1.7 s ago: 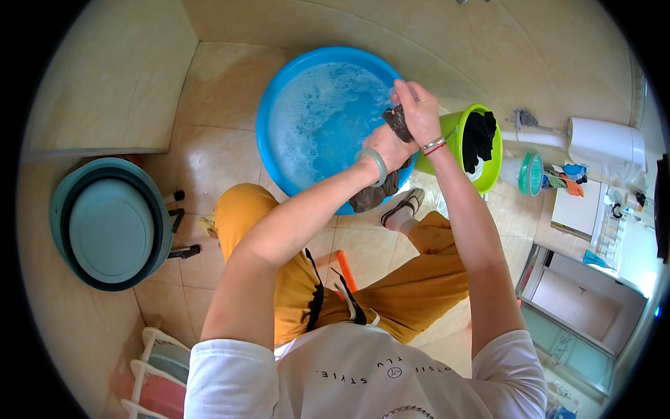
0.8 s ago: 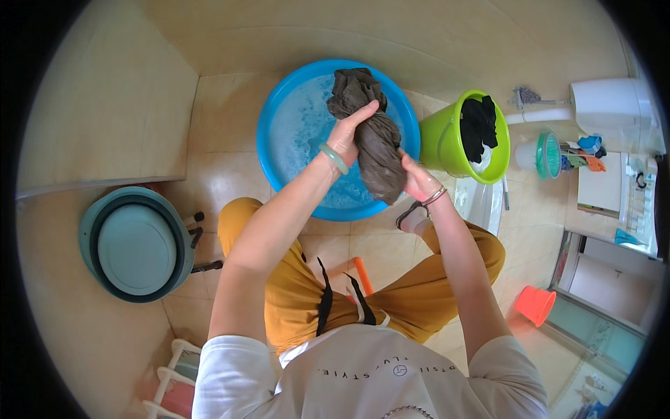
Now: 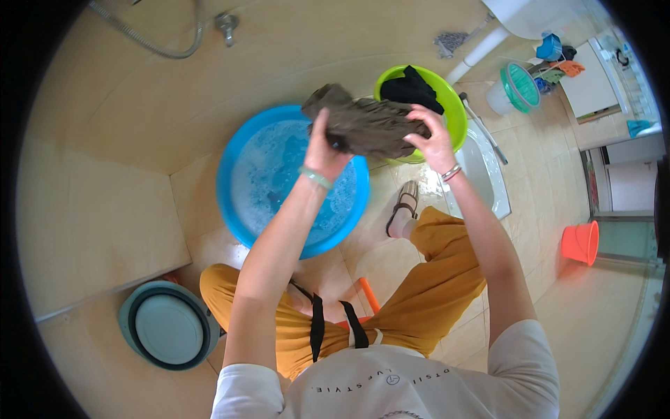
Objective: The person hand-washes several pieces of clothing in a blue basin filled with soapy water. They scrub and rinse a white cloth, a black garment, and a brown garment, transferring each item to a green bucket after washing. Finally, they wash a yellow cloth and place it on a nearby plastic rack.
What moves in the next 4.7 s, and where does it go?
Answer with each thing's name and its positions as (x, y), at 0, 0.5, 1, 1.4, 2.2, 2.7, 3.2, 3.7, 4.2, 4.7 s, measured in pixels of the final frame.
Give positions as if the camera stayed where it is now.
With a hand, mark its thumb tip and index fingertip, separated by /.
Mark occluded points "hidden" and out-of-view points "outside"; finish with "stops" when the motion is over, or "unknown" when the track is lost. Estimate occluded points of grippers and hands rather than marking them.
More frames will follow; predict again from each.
brown garment: (368, 126) (431, 134) (426, 120) (428, 127) stops
yellow and beige cloth bundle: (243, 303) (243, 303) (243, 303) (243, 303) (243, 303) (243, 303) (243, 296) (206, 197) (294, 191) (296, 191)
left hand: (325, 109)/(347, 106) (424, 127)/(411, 93) (410, 146)/(406, 123) (336, 105)/(353, 106) (198, 308)/(202, 295) (255, 309)/(263, 308) (251, 293)/(258, 291) (220, 193)/(221, 191) (292, 192)/(286, 184) (296, 193)/(292, 186)
right hand: (407, 138)/(410, 119) (429, 126)/(436, 102) (405, 134)/(414, 116) (393, 90)/(372, 93) (206, 274)/(209, 280) (248, 282)/(259, 284) (257, 285)/(263, 289) (228, 181)/(227, 184) (326, 190)/(327, 186) (304, 187)/(306, 178)

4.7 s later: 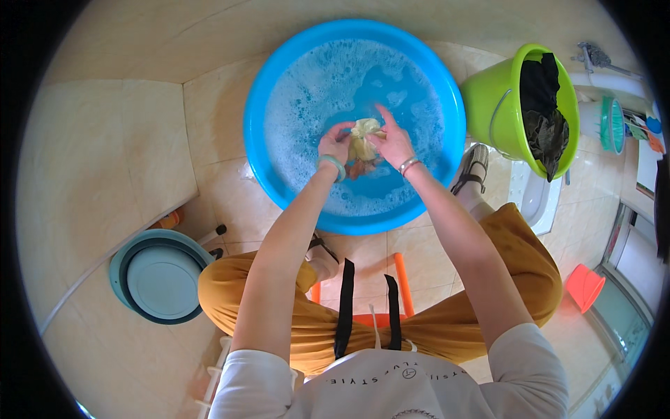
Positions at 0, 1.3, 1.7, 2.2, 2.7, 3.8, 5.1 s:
yellow and beige cloth bundle: (363, 144) (374, 135) (365, 132) (365, 139) (357, 126) (364, 178) (390, 157)
left hand: (354, 137)/(350, 124) (345, 113)/(355, 115) (352, 131)/(350, 127) (349, 115)/(365, 121) (334, 116)/(342, 116) (352, 151)/(354, 159) (384, 141)/(393, 147)
right hand: (370, 135)/(374, 122) (393, 120)/(396, 125) (380, 132)/(376, 114) (326, 154)/(336, 158) (374, 111)/(368, 117) (368, 165)/(377, 164) (358, 176)/(370, 180)

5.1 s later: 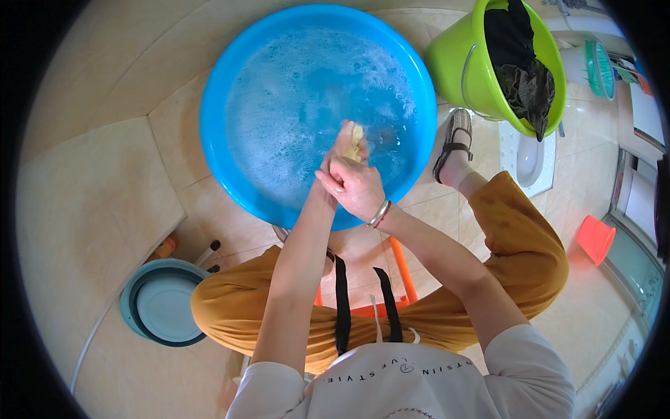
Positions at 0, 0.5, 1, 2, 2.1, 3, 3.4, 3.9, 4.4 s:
yellow and beige cloth bundle: (355, 144) (347, 159) (346, 150) (324, 146) (336, 139) (321, 135) (328, 134) (343, 106) (333, 123)
left hand: (347, 127)/(359, 131) (325, 150)/(325, 148) (333, 124)/(348, 126) (315, 131)/(326, 126) (316, 126)/(327, 119) (300, 127)/(310, 122) (309, 118)/(323, 110) (342, 106)/(316, 79) (304, 92)/(327, 83)
right hand: (323, 172)/(335, 174) (359, 129)/(363, 130) (316, 176)/(331, 177) (322, 140)/(323, 134) (313, 162)/(318, 156) (340, 116)/(337, 120) (311, 159)/(322, 156) (336, 99)/(329, 88) (328, 93)/(319, 74)

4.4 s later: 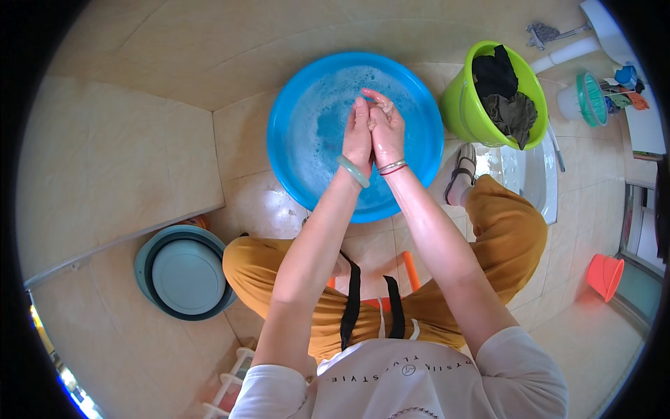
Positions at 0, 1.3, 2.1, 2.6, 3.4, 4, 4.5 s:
yellow and beige cloth bundle: (372, 124) (372, 121) (377, 136) (239, 164) (197, 298) (200, 373) outside
left hand: (358, 98)/(370, 101) (386, 127)/(380, 133) (383, 136)/(377, 140) (216, 151)/(232, 138) (187, 295)/(191, 279) (197, 374)/(190, 360) outside
right hand: (371, 103)/(367, 92) (369, 69)/(372, 96) (374, 96)/(372, 112) (229, 131)/(219, 133) (187, 281)/(187, 274) (188, 354)/(189, 347) outside/(221, 417)

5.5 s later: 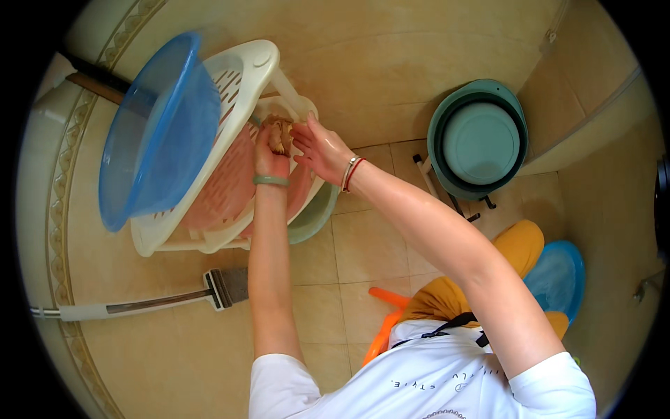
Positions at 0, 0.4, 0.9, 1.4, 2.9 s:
left hand: (265, 125)/(270, 114) (268, 137)/(264, 129) (338, 124)/(357, 105) (568, 178)/(579, 181) (548, 289)/(544, 296)
right hand: (308, 110)/(296, 128) (324, 119)/(305, 133) (435, 118)/(399, 111) (594, 241)/(587, 211) (543, 325)/(544, 311)

